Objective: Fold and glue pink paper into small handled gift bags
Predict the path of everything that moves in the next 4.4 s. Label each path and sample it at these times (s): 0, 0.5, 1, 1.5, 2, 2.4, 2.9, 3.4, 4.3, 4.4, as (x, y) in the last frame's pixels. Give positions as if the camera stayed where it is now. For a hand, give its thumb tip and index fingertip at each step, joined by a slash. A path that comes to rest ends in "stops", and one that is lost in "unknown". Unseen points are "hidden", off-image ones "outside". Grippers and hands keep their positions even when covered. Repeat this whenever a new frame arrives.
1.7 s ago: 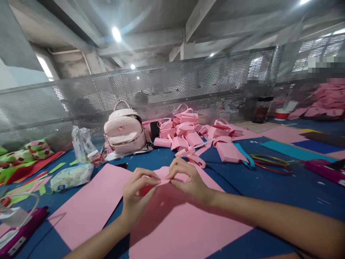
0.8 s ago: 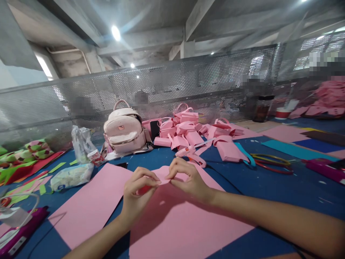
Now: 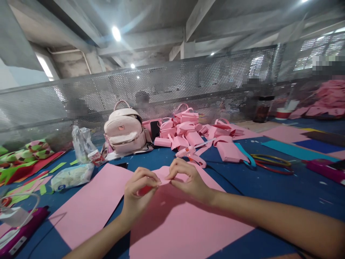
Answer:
left hand: (158, 182)/(160, 189) (159, 182)/(160, 186) (158, 182)/(160, 185) (159, 183)/(161, 185) (162, 186)/(165, 188) (163, 187)/(166, 189) (162, 187)/(166, 190) (162, 185)/(165, 188) (159, 184)/(160, 190) (162, 187)/(159, 194)
right hand: (168, 178)/(169, 182) (167, 177)/(169, 182) (167, 177)/(169, 181) (167, 177)/(169, 182) (164, 183)/(168, 187) (164, 185)/(167, 189) (163, 185)/(168, 189) (164, 184)/(168, 187) (165, 181)/(168, 186) (164, 185)/(168, 188)

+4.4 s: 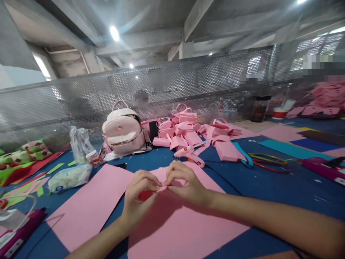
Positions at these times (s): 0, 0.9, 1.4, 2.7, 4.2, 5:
left hand: (160, 186)/(157, 194) (158, 185)/(161, 190) (158, 185)/(159, 191) (158, 185)/(161, 190) (157, 182)/(159, 184) (159, 183)/(164, 183)
right hand: (162, 184)/(166, 188) (162, 181)/(165, 187) (162, 181)/(165, 187) (163, 181)/(166, 186) (164, 176)/(167, 182) (163, 178)/(167, 183)

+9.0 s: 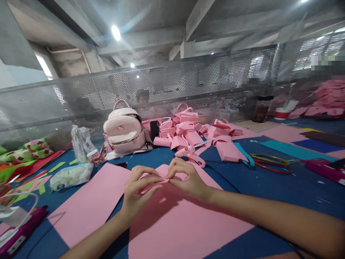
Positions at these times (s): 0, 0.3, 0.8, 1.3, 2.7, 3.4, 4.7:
left hand: (160, 183)/(164, 179) (159, 182)/(163, 181) (159, 183)/(163, 180) (158, 181)/(163, 180) (157, 181)/(161, 181) (147, 167)/(149, 174) (153, 177)/(156, 183)

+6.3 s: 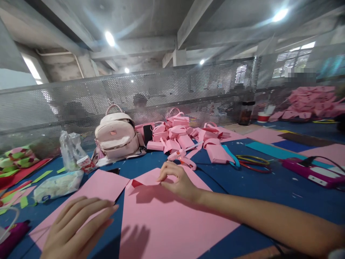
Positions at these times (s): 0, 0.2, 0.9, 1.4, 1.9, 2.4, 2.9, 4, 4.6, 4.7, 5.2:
pink folded paper gift bag with flap: (150, 183) (151, 185) (153, 183) (152, 186) (151, 185) (148, 188) (145, 190) (143, 190) (141, 187) (141, 186) (139, 174)
left hand: (105, 217)/(114, 211) (138, 192)/(143, 185) (156, 180)/(157, 183) (155, 181)/(155, 190) (152, 181)/(155, 185) (148, 181)/(152, 188) (148, 183)/(151, 188) (146, 183)/(149, 188) (146, 182)/(151, 182) (146, 181)/(152, 180) (135, 169)/(140, 167)
right hand: (160, 181)/(160, 185) (158, 184)/(159, 187) (159, 180)/(160, 183) (158, 182)/(157, 186) (157, 180)/(158, 184) (154, 185)/(156, 186) (158, 178)/(159, 184) (155, 181)/(158, 185) (156, 178)/(155, 182) (156, 178)/(155, 182) (161, 169)/(157, 166)

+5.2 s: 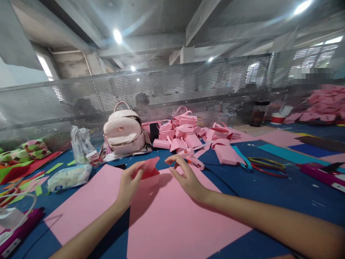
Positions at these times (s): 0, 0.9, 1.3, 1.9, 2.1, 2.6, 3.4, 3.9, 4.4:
pink folded paper gift bag with flap: (148, 171) (159, 192) (161, 201) (166, 212) (166, 212) (166, 214) (162, 204) (160, 189) (162, 190)
left hand: (144, 166)/(149, 164) (159, 183)/(156, 183) (157, 193)/(153, 186) unknown
right hand: (170, 167)/(166, 164) (164, 179)/(175, 180) (166, 195)/(168, 192) (173, 205)/(177, 200) (173, 205)/(178, 199) (172, 209)/(173, 204) (170, 199)/(168, 198) (166, 178)/(167, 181) (171, 179)/(163, 181)

